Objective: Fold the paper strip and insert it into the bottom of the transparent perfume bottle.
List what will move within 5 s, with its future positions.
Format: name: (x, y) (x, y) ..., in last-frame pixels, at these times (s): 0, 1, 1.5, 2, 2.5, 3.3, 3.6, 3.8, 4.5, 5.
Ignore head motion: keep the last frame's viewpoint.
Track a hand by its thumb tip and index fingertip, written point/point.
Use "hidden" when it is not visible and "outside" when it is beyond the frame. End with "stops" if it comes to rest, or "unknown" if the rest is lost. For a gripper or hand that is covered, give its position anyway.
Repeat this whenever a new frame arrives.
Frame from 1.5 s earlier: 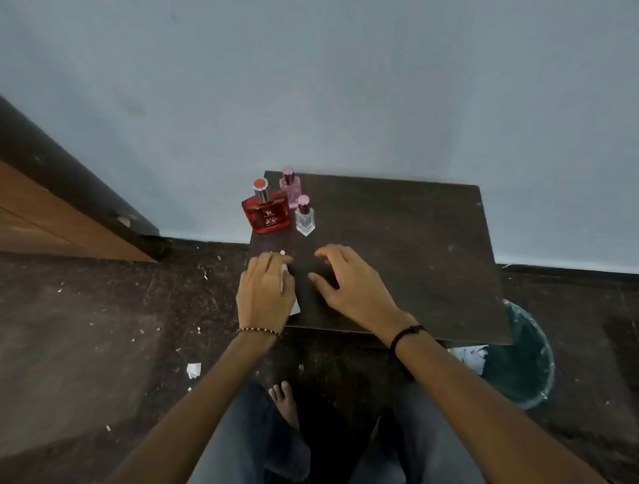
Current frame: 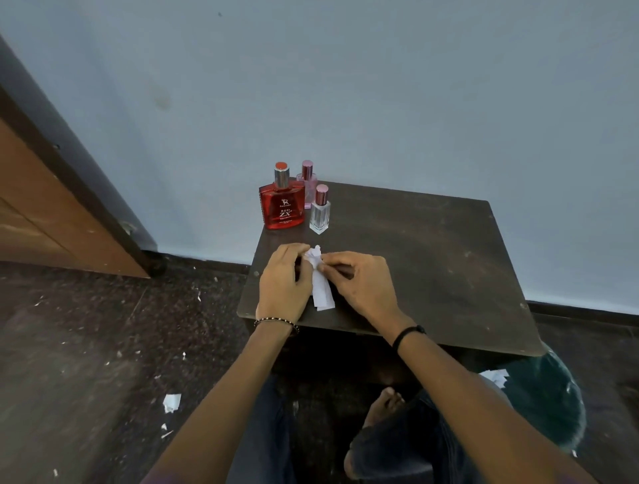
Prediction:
clear perfume bottle: (319, 217) (319, 217) (319, 217) (319, 217) (321, 215) (379, 249) (371, 252) (370, 252) (386, 255) (383, 251)
metallic pink cap of clear bottle: (321, 195) (321, 195) (321, 195) (321, 195) (322, 194) (376, 218) (366, 225) (360, 225) (350, 221) (354, 225)
short white paper strip: (321, 279) (326, 248) (349, 239) (355, 247) (339, 251) (356, 243) (357, 240) (357, 238) stops
left hand: (304, 257)/(307, 247) (314, 262)/(313, 258) (313, 262)/(311, 263) (346, 228)/(361, 250) (327, 232)/(341, 238) (350, 233)/(353, 222) (361, 220)/(372, 223) (357, 220)/(364, 226) (348, 213)/(357, 215) (350, 215)/(360, 219)
right hand: (324, 265)/(324, 257) (327, 250)/(328, 256) (350, 241)/(347, 250) (360, 252)/(354, 242) (310, 216)/(329, 200) (373, 246)/(364, 244) (366, 245)/(357, 248) (359, 245)/(355, 249) (379, 236)/(369, 217) (366, 238)/(368, 220)

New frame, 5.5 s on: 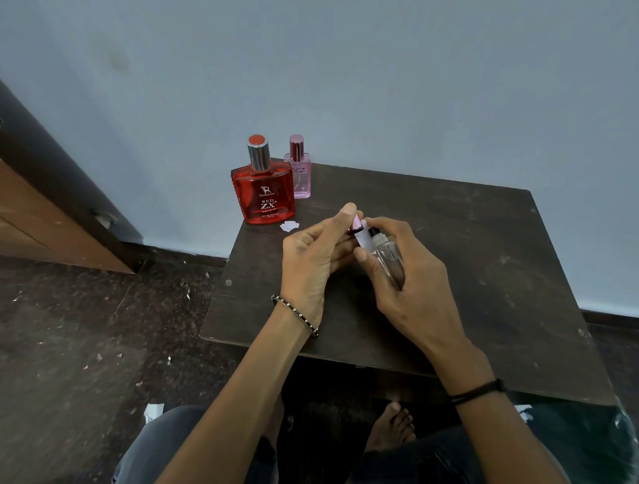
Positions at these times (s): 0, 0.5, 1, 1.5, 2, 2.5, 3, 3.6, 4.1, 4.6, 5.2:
clear perfume bottle: (389, 261) (385, 262) (383, 262) (394, 258) (422, 259) (397, 259) (382, 252) (381, 247) (418, 213) (398, 183) (388, 194)
metallic pink cap of clear bottle: (355, 224) (357, 224) (359, 225) (355, 220) (361, 222) (357, 214) (358, 208) (369, 203) (417, 170) (407, 148) (396, 165)
short white paper strip: (364, 239) (365, 241) (366, 242) (370, 230) (376, 233) (368, 227) hidden hidden (374, 227) (386, 216) (386, 220)
left hand: (352, 209)/(365, 215) (353, 210)/(366, 218) (355, 210)/(367, 220) (349, 207)/(368, 215) (356, 208)/(373, 207) (350, 202)/(366, 205) (352, 204)/(369, 204) (351, 195)/(375, 209) (368, 225)/(370, 205) (385, 215)/(369, 206) (378, 214)/(374, 215)
right hand: (361, 251)/(371, 220) (357, 249)/(369, 224) (354, 253)/(371, 218) (365, 243)/(379, 217) (398, 245)/(399, 213) (371, 260)/(398, 238) (371, 245)/(385, 221) (387, 237)/(399, 228) (417, 204)/(434, 191) (397, 179)/(406, 160) (389, 202)/(399, 177)

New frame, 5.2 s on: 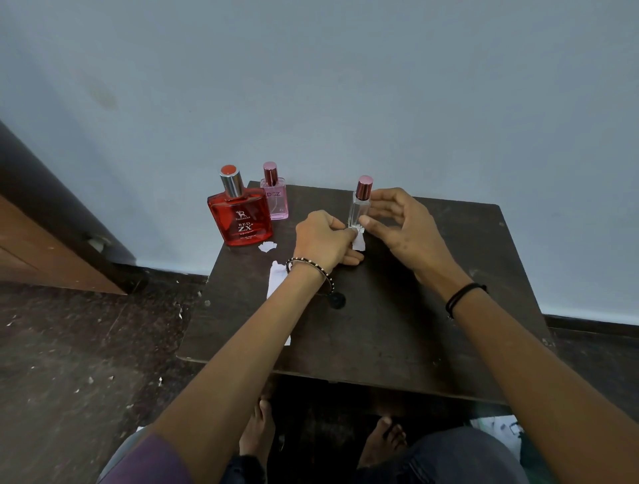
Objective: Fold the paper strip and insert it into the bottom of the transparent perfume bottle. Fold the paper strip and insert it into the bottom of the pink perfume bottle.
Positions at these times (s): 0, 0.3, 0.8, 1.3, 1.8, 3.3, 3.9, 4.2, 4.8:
long white paper strip: hidden hidden hidden (289, 302) (293, 302) (295, 288) (296, 292) (297, 304) (314, 292)
stack of white paper strips: (277, 284) (277, 284) (277, 284) (289, 309) (292, 309) (291, 315) (293, 316) (291, 316) (288, 314)
left hand: (352, 232)/(348, 234) (328, 224)/(323, 232) (269, 271)/(273, 262) (268, 290)/(285, 271) (258, 295)/(279, 270) (275, 284)/(286, 272) (280, 281)/(287, 272) (279, 279)/(285, 272) (287, 278)/(288, 273)
right hand: (360, 222)/(369, 197) (374, 235)/(386, 212) (301, 300)/(308, 276) (290, 323)/(295, 282) (279, 334)/(296, 278) (298, 291)/(293, 287) (296, 296)/(300, 290) (288, 327)/(296, 292) (304, 297)/(296, 289)

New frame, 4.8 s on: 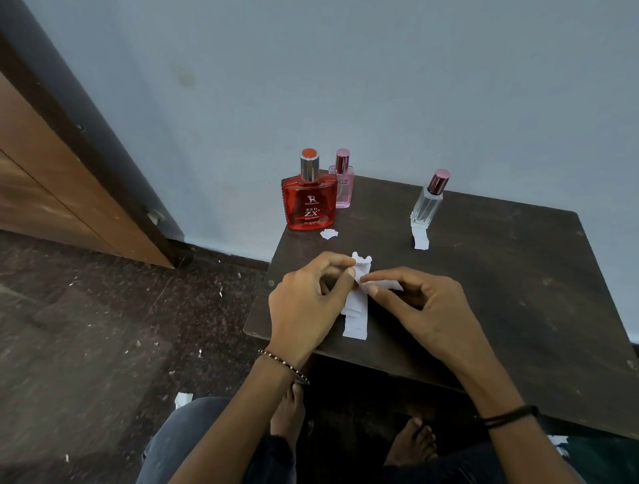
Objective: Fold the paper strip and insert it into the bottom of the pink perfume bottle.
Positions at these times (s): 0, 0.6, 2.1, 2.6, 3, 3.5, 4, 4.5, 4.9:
pink perfume bottle: (342, 189) (342, 189) (342, 189) (342, 189) (342, 189) (342, 189) (417, 188) (481, 256) (474, 268)
metallic pink cap of pink bottle: (342, 161) (342, 161) (342, 161) (342, 161) (342, 161) (342, 161) (444, 155) (489, 213) (472, 226)
long white paper strip: (380, 283) (386, 270) (395, 264) (378, 268) (364, 266) (359, 265) (365, 260) (394, 249) (407, 254)
stack of white paper strips: (355, 302) (360, 304) (367, 312) stops
left hand: (353, 267)/(353, 262) (361, 284)/(354, 287) (366, 237)/(373, 265) (371, 231)/(389, 241) (353, 229)/(374, 243) (348, 229)/(361, 239) (354, 223)/(369, 232) (395, 213)/(392, 209) (406, 218)/(416, 219)
right hand: (371, 287)/(362, 278) (388, 266)/(390, 267) (401, 274)/(402, 268) (387, 285)/(382, 272) (399, 269)/(394, 253) (338, 196)/(351, 158) (411, 186)/(427, 170) (469, 241)/(467, 238) (451, 253)/(456, 241)

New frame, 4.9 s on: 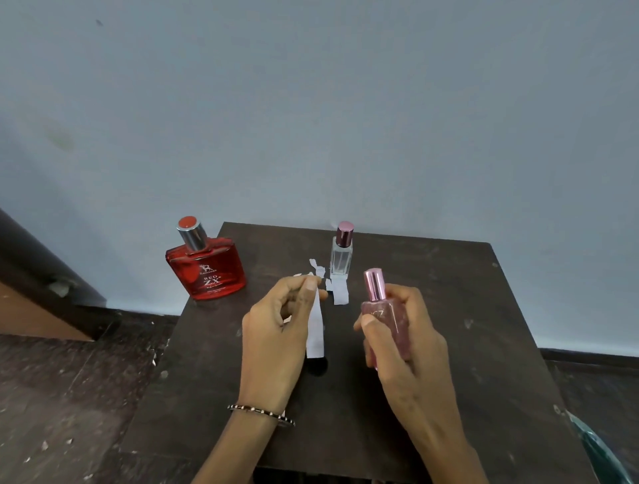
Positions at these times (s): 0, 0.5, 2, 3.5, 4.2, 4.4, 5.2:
pink perfume bottle: (385, 329) (358, 338) (368, 339) (352, 332) (364, 331) (380, 323) (454, 280)
metallic pink cap of pink bottle: (375, 284) (340, 305) (307, 292) (305, 284) (346, 290) (367, 276) (460, 235)
long white paper strip: (316, 321) hidden (315, 321) (312, 319) (329, 325) (347, 310) (393, 301)
left hand: (311, 279)/(322, 279) (342, 280)/(350, 290) (307, 269)/(322, 281) (299, 268)/(314, 275) (340, 265)/(355, 289) (329, 259)/(357, 273) (383, 299)/(380, 264)
right hand: (363, 314)/(368, 298) (327, 327)/(344, 302) (358, 306)/(341, 276) (331, 334)/(342, 301) (360, 313)/(359, 295) (378, 308)/(377, 288) (454, 263)/(458, 250)

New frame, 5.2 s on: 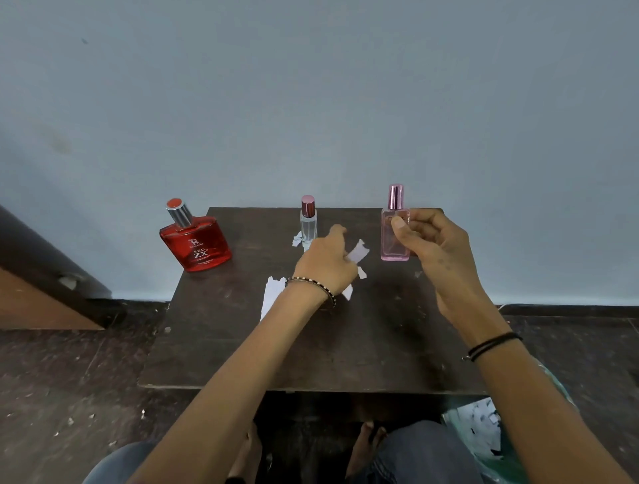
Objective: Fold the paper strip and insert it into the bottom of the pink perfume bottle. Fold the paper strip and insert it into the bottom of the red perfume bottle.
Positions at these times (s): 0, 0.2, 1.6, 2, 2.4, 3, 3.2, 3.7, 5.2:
pink perfume bottle: (395, 234) (389, 232) (360, 231) stops
metallic pink cap of pink bottle: (395, 197) (388, 195) (362, 207) stops
white paper strip: hidden hidden hidden hidden (272, 313) (266, 305) (267, 313) (271, 302) (251, 291)
left hand: (345, 258)/(344, 230) (345, 251)/(335, 234) (341, 260)/(338, 265) (321, 279)/(322, 277) (254, 302)/(257, 297) (254, 313)/(258, 300) (257, 311)/(262, 303) (265, 312)/(258, 313) (253, 277)/(265, 296)
right hand: (395, 221)/(400, 211) (387, 221)/(397, 211) (379, 259)/(387, 235) (375, 290)/(371, 267) (318, 299)/(319, 279) (260, 328)/(271, 294) (269, 305)/(272, 300) (270, 299)/(272, 304) (272, 303)/(261, 290)

